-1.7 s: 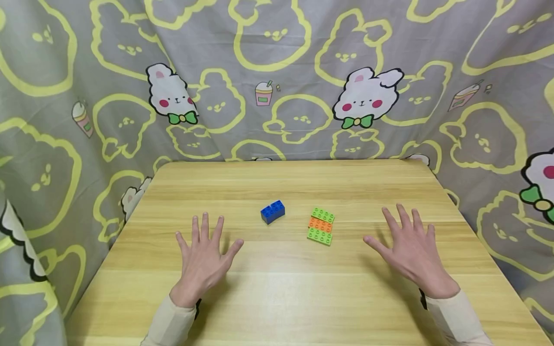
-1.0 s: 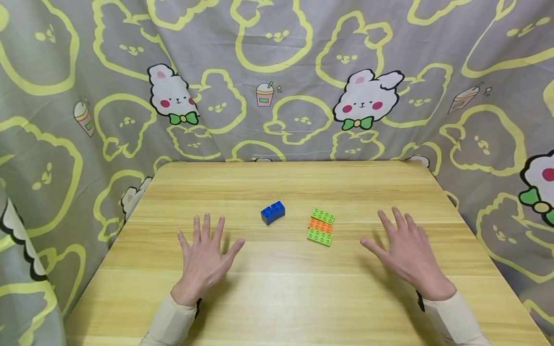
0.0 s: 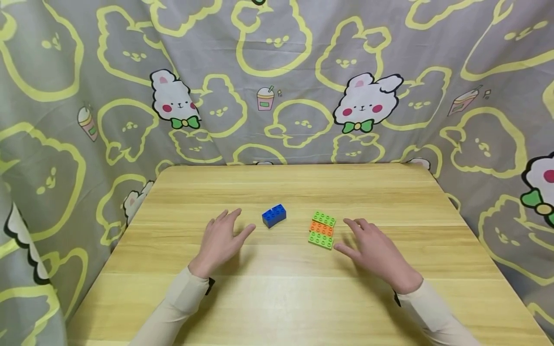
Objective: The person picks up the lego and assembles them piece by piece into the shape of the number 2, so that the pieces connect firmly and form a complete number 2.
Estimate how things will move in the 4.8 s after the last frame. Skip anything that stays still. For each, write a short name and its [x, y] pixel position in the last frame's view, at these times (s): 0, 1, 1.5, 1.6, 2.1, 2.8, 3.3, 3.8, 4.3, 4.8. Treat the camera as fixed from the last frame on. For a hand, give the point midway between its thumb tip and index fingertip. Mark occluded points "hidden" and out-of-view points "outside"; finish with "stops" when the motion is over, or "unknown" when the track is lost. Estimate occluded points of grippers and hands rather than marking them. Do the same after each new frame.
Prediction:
blue square lego brick: [269, 218] [269, 218] [269, 217] [269, 217] [269, 218] [267, 221] [269, 226] [270, 229] [272, 229] [277, 229]
lime green lego plate: [320, 240] [320, 240] [319, 239] [319, 239] [316, 240] [310, 241] [304, 243] [302, 244] stops
left hand: [247, 219] [265, 217] [269, 218] [269, 218] [269, 219] [267, 222] [268, 226] [269, 229] [271, 229] [276, 230]
right hand: [342, 234] [323, 242] [323, 244] [322, 244] [322, 246] [316, 246] [310, 245] stops

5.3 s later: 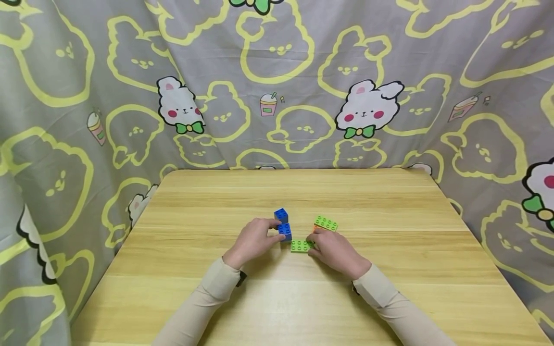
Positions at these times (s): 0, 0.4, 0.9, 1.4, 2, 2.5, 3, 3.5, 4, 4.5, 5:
blue square lego brick: [285, 232] [290, 235] [295, 240] stops
left hand: [284, 232] [289, 235] [294, 240] stops
right hand: [308, 249] [307, 250] [308, 250] [308, 251] [307, 249] [302, 239] [298, 243] stops

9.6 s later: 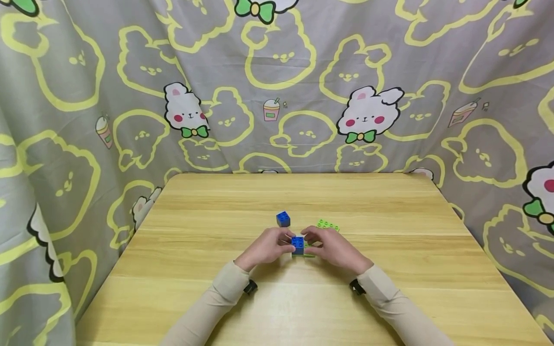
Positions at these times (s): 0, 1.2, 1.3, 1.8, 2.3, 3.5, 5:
orange lego plate: hidden [324, 236] [324, 236] [323, 238] [322, 239] [320, 235] [310, 234]
right hand: [303, 244] [327, 241] [327, 241] [326, 243] [325, 244] [322, 238] [313, 238]

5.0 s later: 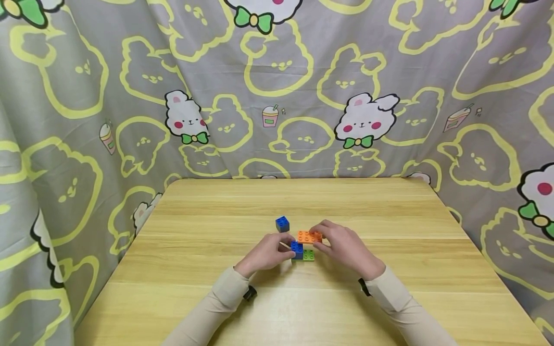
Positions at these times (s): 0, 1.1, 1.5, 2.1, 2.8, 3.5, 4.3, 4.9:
orange lego plate: [309, 237] [301, 244] stops
right hand: [312, 242] [304, 250] stops

